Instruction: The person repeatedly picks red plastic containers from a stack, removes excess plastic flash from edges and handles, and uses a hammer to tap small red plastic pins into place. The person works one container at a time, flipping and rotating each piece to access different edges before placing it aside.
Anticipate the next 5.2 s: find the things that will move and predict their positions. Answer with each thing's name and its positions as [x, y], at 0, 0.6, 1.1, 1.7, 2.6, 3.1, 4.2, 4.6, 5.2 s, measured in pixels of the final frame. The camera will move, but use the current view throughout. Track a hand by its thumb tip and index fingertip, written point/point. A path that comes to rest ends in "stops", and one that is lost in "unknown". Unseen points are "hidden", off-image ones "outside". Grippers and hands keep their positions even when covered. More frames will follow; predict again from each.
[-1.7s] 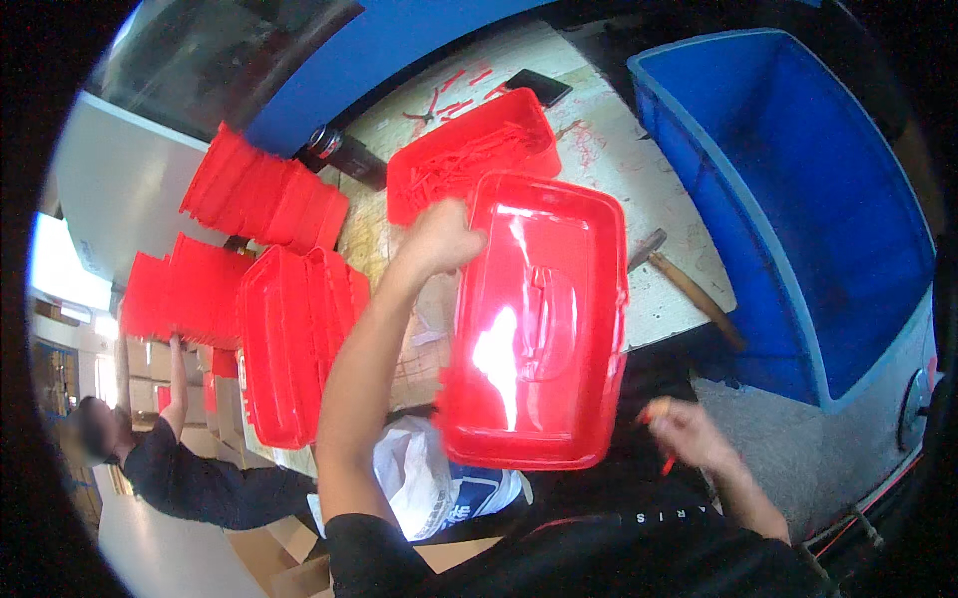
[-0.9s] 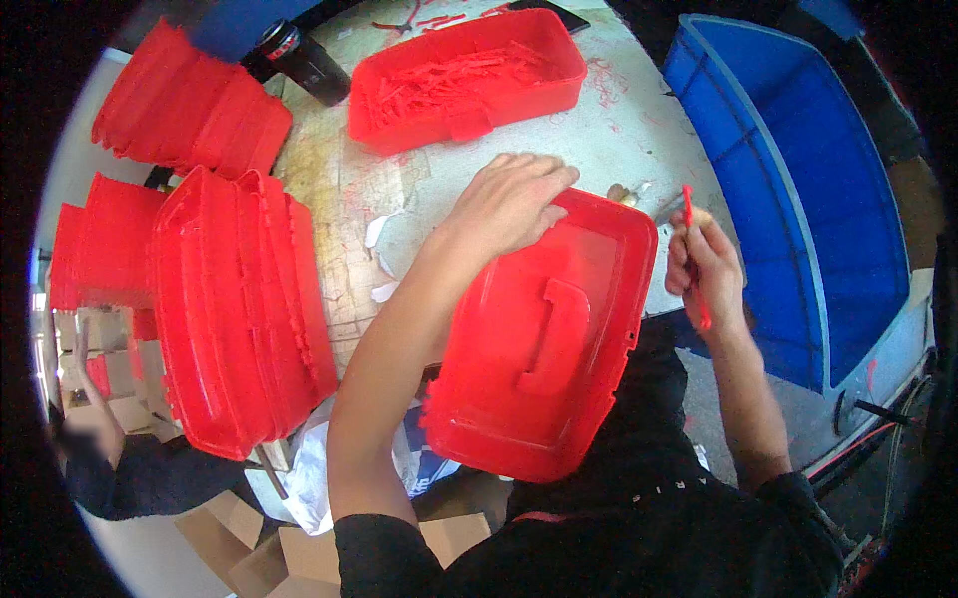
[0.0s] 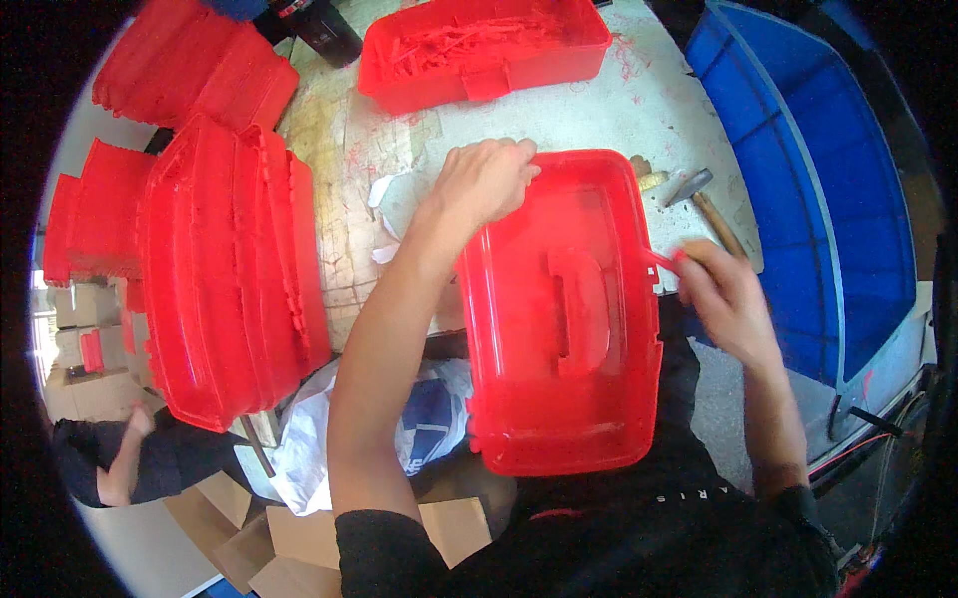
red plastic toolbox lid with handle: [563, 314] [563, 307] [557, 296] [562, 297] [566, 301] [566, 298] [560, 280] stops
small red plastic pins: [668, 263] [555, 182] hidden hidden hidden hidden hidden hidden hidden
left hand: [532, 170]/[517, 165] [537, 198]/[521, 176] [543, 189]/[526, 172] [530, 184]/[514, 180] [531, 180]/[515, 177] [529, 177]/[513, 173] [517, 159]/[508, 156] [521, 161]/[509, 158] [513, 166]/[511, 153]
right hand: [685, 267]/[675, 268] [578, 189]/[587, 184] [580, 189]/[581, 175] [577, 178]/[583, 179] [566, 176]/[578, 173] [563, 169]/[571, 171] [556, 156]/[562, 155] [550, 150]/[558, 153] [557, 151]/[566, 147]

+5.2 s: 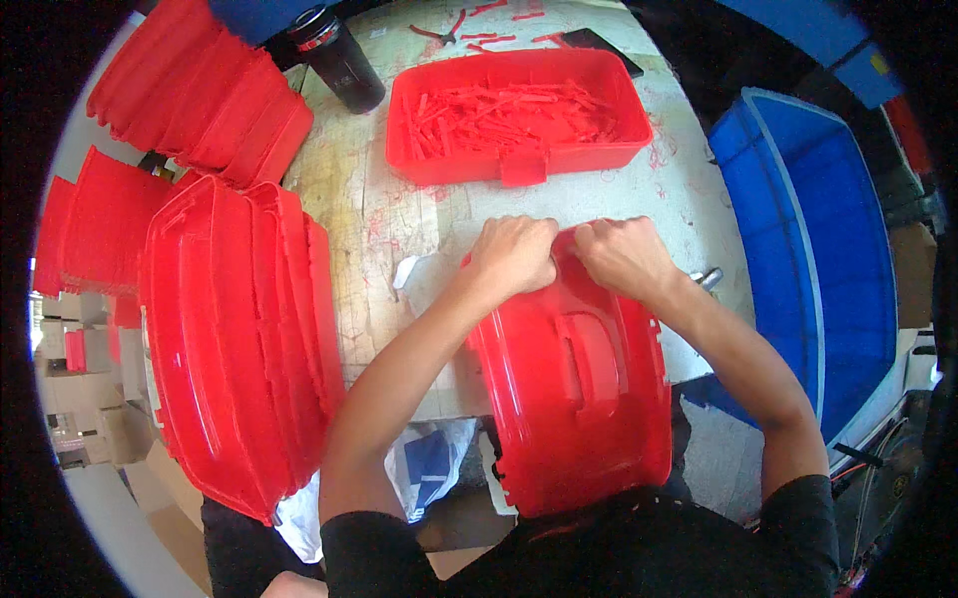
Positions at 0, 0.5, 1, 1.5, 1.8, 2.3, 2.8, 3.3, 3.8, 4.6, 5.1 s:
red plastic toolbox lid with handle: [576, 371] [590, 398] [691, 477] [694, 451] [692, 447] [717, 424] [556, 389] [570, 384] [582, 389] [569, 379] [566, 369]
small red plastic pins: hidden hidden [741, 480] [714, 440] [715, 439] [700, 462] hidden hidden hidden hidden hidden
left hand: [541, 258]/[538, 241] [462, 398]/[506, 319] [608, 533]/[643, 485] [599, 494]/[672, 432] [630, 482]/[671, 428] [624, 453]/[700, 379] [586, 267]/[603, 250] [564, 264]/[561, 241] [595, 262]/[570, 249] [543, 215]/[563, 210] [510, 247]/[505, 234]
right hand: [585, 247]/[594, 243] [669, 383]/[692, 377] [721, 482]/[756, 483] [714, 448]/[736, 451] [708, 449]/[719, 430] [700, 463]/[693, 449] [706, 336]/[717, 306] [634, 260]/[631, 250] [611, 257]/[613, 253] [533, 280]/[529, 267] [597, 161]/[590, 157]

